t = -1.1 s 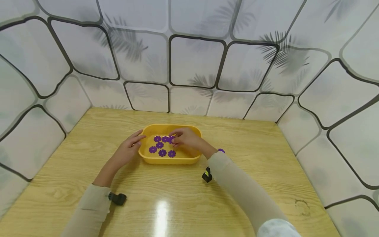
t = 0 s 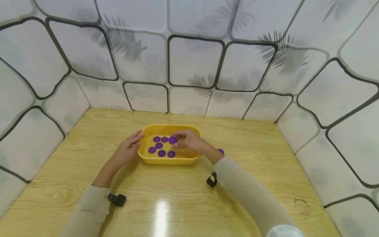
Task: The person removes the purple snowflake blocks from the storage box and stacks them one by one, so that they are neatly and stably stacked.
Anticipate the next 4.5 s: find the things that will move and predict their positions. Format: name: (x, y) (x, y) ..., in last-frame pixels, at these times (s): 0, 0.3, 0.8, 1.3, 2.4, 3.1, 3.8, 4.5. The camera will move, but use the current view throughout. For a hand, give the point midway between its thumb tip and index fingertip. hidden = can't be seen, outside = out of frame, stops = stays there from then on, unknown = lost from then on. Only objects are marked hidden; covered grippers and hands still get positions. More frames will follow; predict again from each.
purple snowflake block: (173, 140) (173, 140) (186, 137) (204, 137) (224, 148) (222, 151) stops
right hand: (173, 140) (174, 140) (185, 137) (203, 137) (222, 148) stops

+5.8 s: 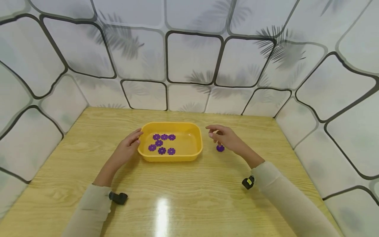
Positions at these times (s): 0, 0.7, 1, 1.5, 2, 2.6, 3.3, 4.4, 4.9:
right hand: (207, 131) (179, 131) (175, 132) (173, 133) (172, 135) (170, 139) (171, 141) (168, 142) (168, 140)

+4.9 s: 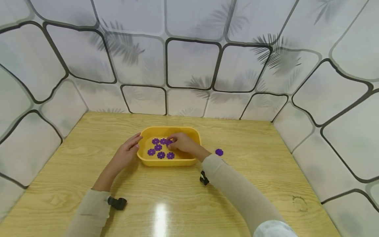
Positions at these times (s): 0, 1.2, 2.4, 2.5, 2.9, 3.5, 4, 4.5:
purple snowflake block: (169, 142) (175, 138) (191, 139) (192, 139) (205, 140) (221, 146) (222, 148) (221, 150)
right hand: (167, 144) (174, 138) (191, 139) (192, 139) (205, 139) (221, 144) (222, 147) (221, 148)

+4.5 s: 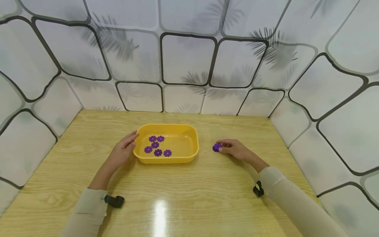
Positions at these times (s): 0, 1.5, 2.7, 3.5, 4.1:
right hand: (218, 145) (217, 147) (209, 130) (179, 130) (162, 138)

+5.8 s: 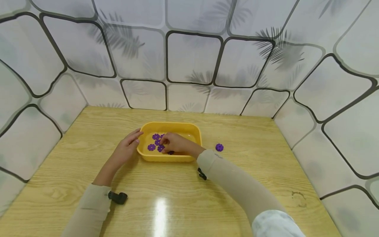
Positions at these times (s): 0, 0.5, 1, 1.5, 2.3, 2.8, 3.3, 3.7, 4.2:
purple snowflake block: (161, 148) (161, 147) (161, 146) (161, 146) (168, 134) (180, 135) (201, 134) (216, 138) (221, 143)
right hand: (161, 149) (159, 147) (159, 148) (159, 147) (166, 136) (179, 135) (199, 134) (215, 138) (219, 142)

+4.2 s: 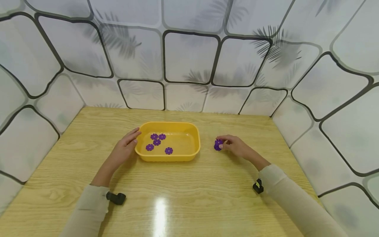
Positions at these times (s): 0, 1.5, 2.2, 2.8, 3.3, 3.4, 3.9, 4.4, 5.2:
right hand: (218, 142) (217, 145) (217, 143) (206, 125) (185, 128) (182, 130) (170, 138) (164, 146) (166, 146)

